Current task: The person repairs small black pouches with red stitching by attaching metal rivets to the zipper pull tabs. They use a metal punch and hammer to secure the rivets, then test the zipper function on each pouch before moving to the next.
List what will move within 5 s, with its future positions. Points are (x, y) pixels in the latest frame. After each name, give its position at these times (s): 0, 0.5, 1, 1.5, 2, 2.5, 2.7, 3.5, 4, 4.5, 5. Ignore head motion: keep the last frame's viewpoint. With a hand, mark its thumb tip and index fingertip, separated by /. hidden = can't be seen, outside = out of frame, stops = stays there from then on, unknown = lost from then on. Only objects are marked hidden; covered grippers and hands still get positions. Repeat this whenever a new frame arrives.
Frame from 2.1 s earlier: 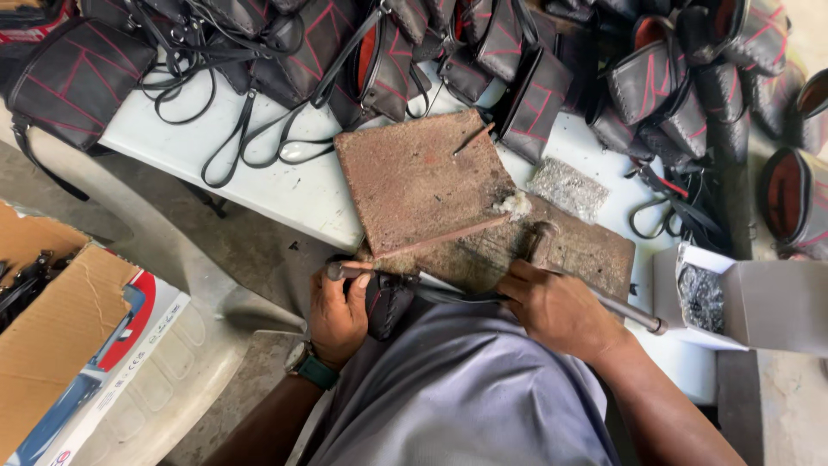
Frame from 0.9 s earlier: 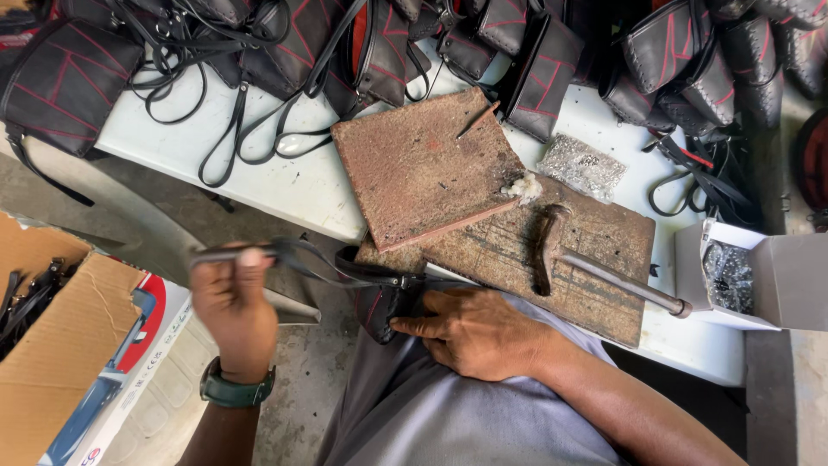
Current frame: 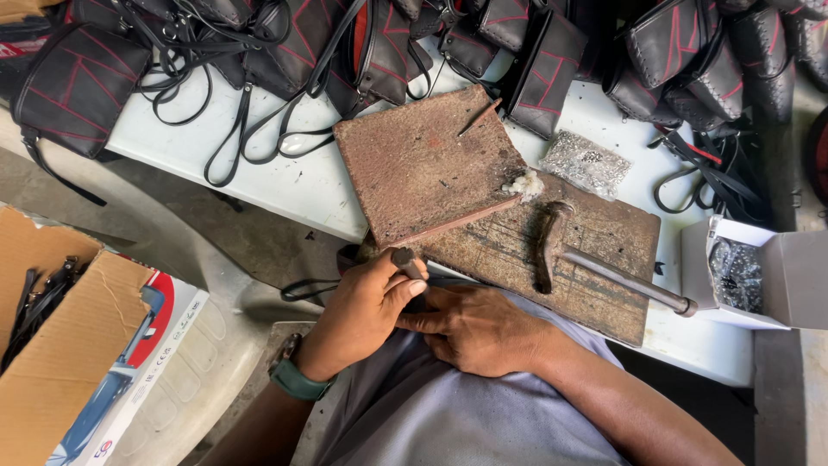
claw hammer with metal handle: (595, 267) (595, 267) (595, 267) (689, 183) (783, 190) (578, 251) (584, 264) (607, 275) stops
thick metal rivet punch: (408, 263) (408, 263) (407, 278) (408, 280) (406, 280) (392, 270) (377, 238) (424, 199) (426, 196) (428, 193) (431, 190)
black red-stitched pouch with wrist strap: (404, 308) (396, 318) (396, 311) (394, 314) (393, 314) (396, 313) (391, 299) (353, 359) (515, 198) (493, 240) (473, 285)
left hand: (422, 281)/(417, 273) (414, 280)/(411, 270) (407, 289)/(404, 278) (406, 288)/(406, 272) (403, 287)/(405, 270) (405, 280)/(402, 266) (386, 249)/(387, 249) (416, 215)/(402, 210) (377, 136)/(384, 117) (490, 224)/(483, 179) (474, 225)/(482, 194)
right hand: (429, 345)/(393, 320) (431, 346)/(397, 324) (602, 283)/(608, 236) (617, 225)/(649, 244) (700, 129)/(722, 118) (608, 269)/(605, 241) (603, 282)/(606, 252) (402, 381)/(371, 371) (576, 255)/(560, 231) (579, 286)/(609, 162) (563, 253)/(554, 233)

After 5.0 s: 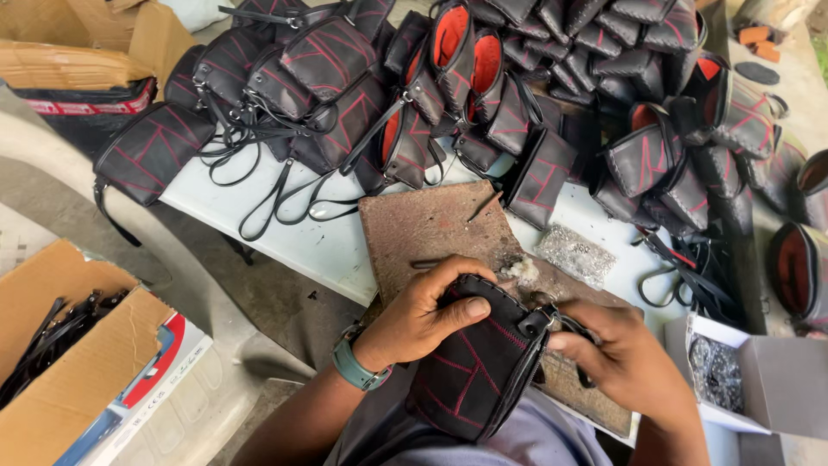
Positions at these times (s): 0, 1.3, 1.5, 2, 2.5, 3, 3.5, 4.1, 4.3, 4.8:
black red-stitched pouch with wrist strap: (476, 360) (201, 133) (173, 142) (197, 160) (197, 160) hidden hidden hidden hidden hidden
black red-stitched pouch without strap: (542, 179) (542, 179) (542, 179) (542, 179) (542, 179) (559, 185) (643, 218) (623, 251) (628, 277) (627, 285)
small black leather tab: hidden hidden hidden hidden hidden hidden hidden hidden (732, 340) (712, 330)
left hand: (486, 306)/(493, 280) (193, 191)/(152, 173) (184, 161)/(132, 158) (197, 203)/(153, 209) (492, 190)/(489, 175) (550, 201)/(542, 183) (608, 228)/(613, 173) (565, 214)/(579, 216) (575, 261)/(591, 258) (576, 261)/(586, 262)
right hand: (558, 340)/(550, 320) (519, 343)/(561, 263) (504, 356)/(525, 283) (508, 357)/(519, 300) (568, 378)/(574, 344) (606, 380)/(607, 353) (715, 359)/(720, 359) (716, 360)/(718, 362) (725, 349)/(725, 347) (722, 338)/(728, 333)

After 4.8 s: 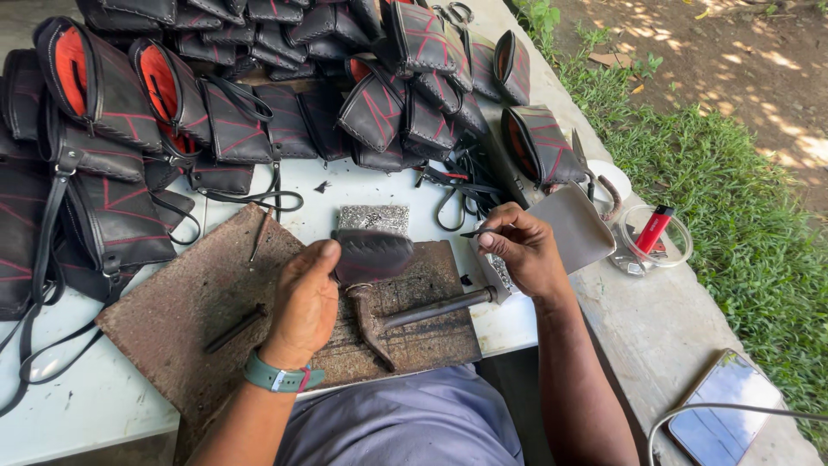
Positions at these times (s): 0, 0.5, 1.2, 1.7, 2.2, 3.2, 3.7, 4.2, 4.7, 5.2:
black red-stitched pouch without strap: (370, 256) (390, 254) (374, 245) (362, 241) (356, 248) (373, 244) (375, 240) (374, 236) (378, 235) (352, 239)
small black leather tab: (476, 233) (458, 244) (453, 251) (399, 265) (375, 259) (366, 262) stops
pen with black cap: hidden hidden hidden hidden hidden hidden hidden (492, 238) (406, 274) (444, 256)
left hand: (332, 247)/(343, 243) (344, 257)/(362, 245) (362, 251)/(369, 253) (357, 246)/(365, 255) (341, 243)/(367, 242) (364, 257)/(363, 251) (364, 246)/(364, 243) (368, 243)/(363, 245) (366, 244)/(363, 244) (361, 258)/(361, 255)
right hand: (485, 236)/(487, 229) (482, 251)/(473, 242) (460, 258)/(458, 252) (397, 252)/(387, 240) (374, 242)/(375, 225) (474, 181)/(475, 173) (481, 255)/(487, 252) (470, 251)/(477, 249) (380, 269)/(378, 273) (412, 262)/(425, 249)

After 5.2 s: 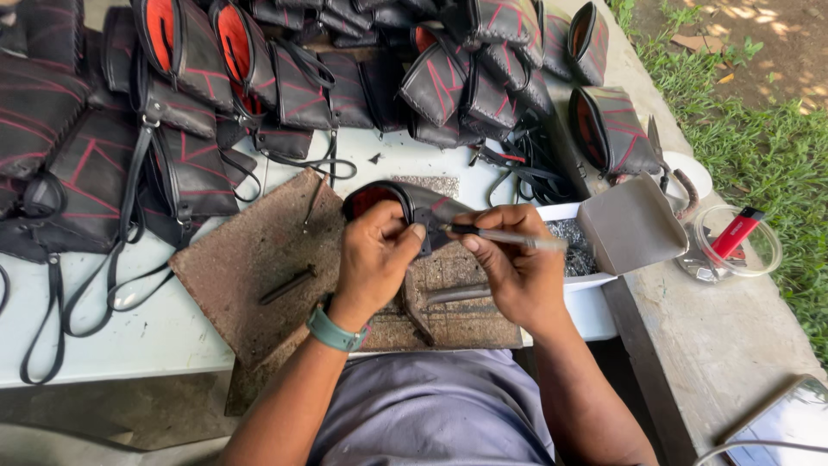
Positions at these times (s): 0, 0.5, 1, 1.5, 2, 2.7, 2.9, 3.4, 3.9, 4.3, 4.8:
black red-stitched pouch without strap: (411, 212) (417, 219) (419, 217) (420, 216) (408, 224) (407, 233) (406, 234) (405, 232) (404, 234) (416, 233) (415, 228)
small black leather tab: (423, 229) (426, 232) (426, 231) (428, 230) (441, 244) (442, 246) (444, 246) (445, 245) (446, 245) (434, 251) (438, 244)
pen with black cap: (505, 237) (502, 265) (490, 277) (481, 282) (530, 247) (511, 267) (517, 258) (512, 252) (514, 241) (500, 276) (497, 279)
left hand: (419, 231)/(418, 228) (425, 229)/(417, 233) (425, 228)/(413, 231) (428, 230)/(418, 233) (429, 245)/(427, 237) (439, 248)/(432, 241) (437, 248)/(431, 243) (436, 247)/(426, 246) (437, 246)/(427, 244) (434, 242)/(425, 238) (434, 237)/(424, 236)
right hand: (471, 240)/(485, 228) (452, 263)/(476, 253) (450, 272)/(455, 265) (448, 269)/(455, 263) (471, 249)/(494, 241) (459, 248)/(480, 246) (462, 246)/(484, 243) (462, 244)/(482, 240) (463, 242)/(484, 236) (456, 278)/(473, 269) (453, 274)/(469, 269)

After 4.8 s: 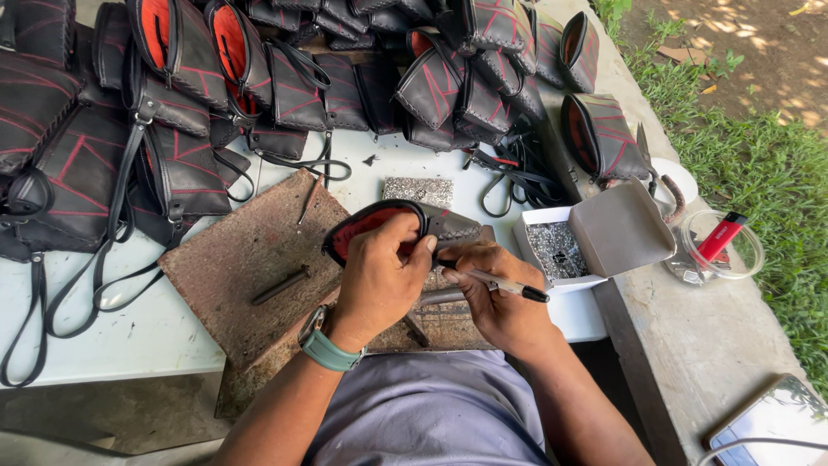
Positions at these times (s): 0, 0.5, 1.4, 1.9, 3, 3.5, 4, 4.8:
black red-stitched pouch without strap: (411, 228) (416, 230) (381, 240) outside (277, 444) (252, 403) stops
small black leather tab: (435, 243) (435, 245) (586, 255) hidden hidden hidden hidden hidden
pen with black cap: (494, 280) (497, 276) (601, 226) (549, 248) stops
reddish-brown square board: (261, 267) (261, 267) (261, 267) (261, 267) (259, 297) (263, 284) (253, 287) (158, 332)
left hand: (431, 237)/(420, 236) (431, 237)/(419, 238) (352, 234)/(358, 226) outside (275, 423)/(286, 405) (267, 378)/(271, 364) (215, 275)/(161, 244) (307, 221)/(284, 227)
right hand: (449, 274)/(465, 269) (446, 274)/(462, 266) (588, 256)/(606, 260) (353, 255)/(355, 216) (337, 291)/(319, 241) outside/(248, 428) (280, 456)/(255, 426) (280, 454)/(255, 431)

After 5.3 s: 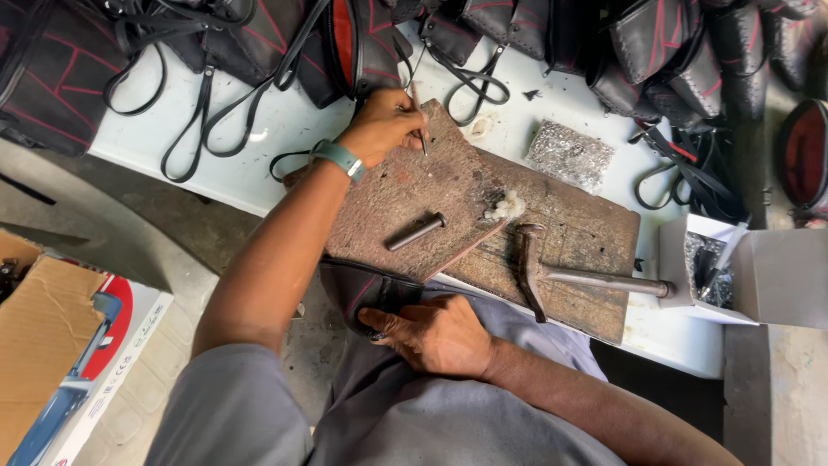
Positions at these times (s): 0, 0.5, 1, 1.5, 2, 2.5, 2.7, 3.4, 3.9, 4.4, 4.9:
claw hammer with metal handle: (577, 276) (577, 276) (577, 276) (577, 276) (577, 276) (577, 276) (577, 276) (585, 209) (485, 161) (521, 190) (583, 255)
black red-stitched pouch without strap: (365, 295) (366, 299) (378, 298) (368, 283) (375, 292) (378, 293) (383, 293) (375, 294) (380, 293) (377, 289) (375, 296)
thin metal hole punch: (419, 120) (348, 215) (354, 250) (357, 217) (357, 248) (357, 251) (365, 255) (367, 258) (370, 259) (369, 261) (365, 254)
left hand: (428, 117)/(425, 120) (361, 221)/(358, 210) (375, 264)/(370, 254) (374, 226)/(367, 223) (376, 262)/(371, 259) (380, 266)/(372, 263) (383, 271)/(374, 265) (384, 270)/(376, 265) (386, 269)/(381, 266) (377, 274)/(374, 271) (373, 268)/(373, 265)
right hand: (381, 347)/(364, 312) (377, 350)/(359, 314) (383, 343)/(364, 311) (380, 328)/(352, 297) (382, 335)/(352, 307) (385, 337)/(352, 308) (385, 337)/(354, 307) (578, 250)/(587, 223) (520, 190)/(510, 159) (551, 226)/(548, 178) (591, 274)/(577, 240)

